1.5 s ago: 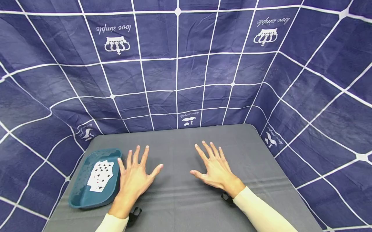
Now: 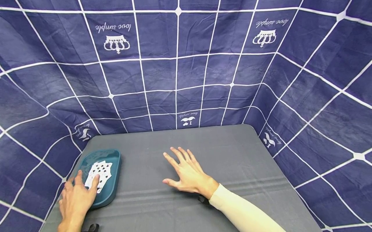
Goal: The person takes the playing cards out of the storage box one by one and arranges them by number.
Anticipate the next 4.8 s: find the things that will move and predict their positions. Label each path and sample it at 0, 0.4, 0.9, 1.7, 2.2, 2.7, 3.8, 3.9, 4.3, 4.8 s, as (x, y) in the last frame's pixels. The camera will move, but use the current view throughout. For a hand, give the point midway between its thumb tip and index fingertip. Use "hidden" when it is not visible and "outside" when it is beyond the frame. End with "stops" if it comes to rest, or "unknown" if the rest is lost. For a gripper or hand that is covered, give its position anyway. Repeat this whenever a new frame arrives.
teal plastic storage box: (96, 179) (101, 177) (110, 175) (131, 171) (145, 169) (155, 168) (163, 162) stops
eight of spades card: (102, 171) (106, 170) (114, 168) (133, 164) (146, 163) (156, 162) (162, 156) stops
left hand: (81, 175) (82, 175) (92, 174) (115, 173) (131, 174) (142, 175) (151, 170) stops
right hand: (160, 169) (154, 172) (148, 178) (140, 188) (154, 192) (165, 192) (172, 181) (171, 179) (162, 164) (153, 156)

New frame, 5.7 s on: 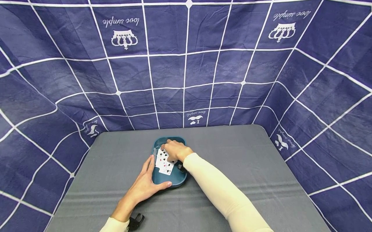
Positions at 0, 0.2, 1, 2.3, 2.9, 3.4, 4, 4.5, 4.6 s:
eight of spades card: (167, 157) (167, 156) (168, 154) (179, 144) (194, 149) (203, 159) (202, 175) stops
right hand: (161, 156) (162, 156) (163, 155) (172, 144) (190, 151) (198, 160) (196, 177) stops

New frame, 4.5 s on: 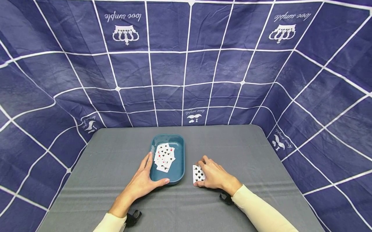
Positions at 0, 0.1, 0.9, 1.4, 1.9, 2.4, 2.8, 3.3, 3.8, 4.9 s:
right hand: (193, 177) (193, 178) (193, 178) (191, 172) (183, 161) (170, 151) (162, 149) (159, 153) stops

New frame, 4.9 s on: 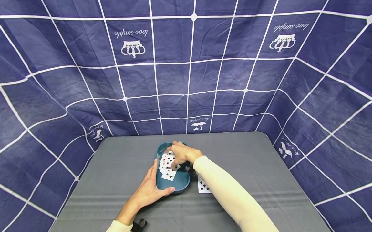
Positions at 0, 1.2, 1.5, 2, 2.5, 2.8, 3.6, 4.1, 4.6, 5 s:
seven of spades card: (171, 160) (183, 153) (187, 152) (194, 151) (199, 155) (201, 158) stops
right hand: (165, 162) (178, 158) (183, 157) (190, 156) (197, 160) (198, 163) stops

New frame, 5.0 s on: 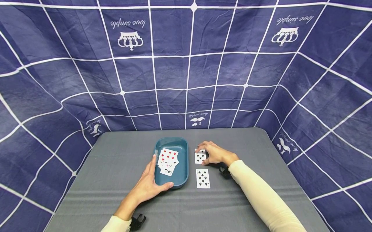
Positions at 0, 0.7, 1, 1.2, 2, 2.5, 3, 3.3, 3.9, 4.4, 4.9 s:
right hand: (197, 160) (188, 151) (178, 149) (172, 151) (162, 158) (162, 160) (163, 159) (162, 159) (164, 160) (164, 157) (160, 151)

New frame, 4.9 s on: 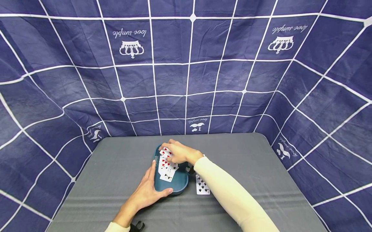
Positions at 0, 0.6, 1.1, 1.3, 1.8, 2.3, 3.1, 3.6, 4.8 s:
six of hearts card: (167, 155) (172, 149) (180, 145) (183, 142) (192, 138) (196, 138) (197, 142) stops
right hand: (160, 156) (165, 152) (173, 147) (176, 145) (186, 140) (191, 140) (192, 145) (192, 145) (191, 142)

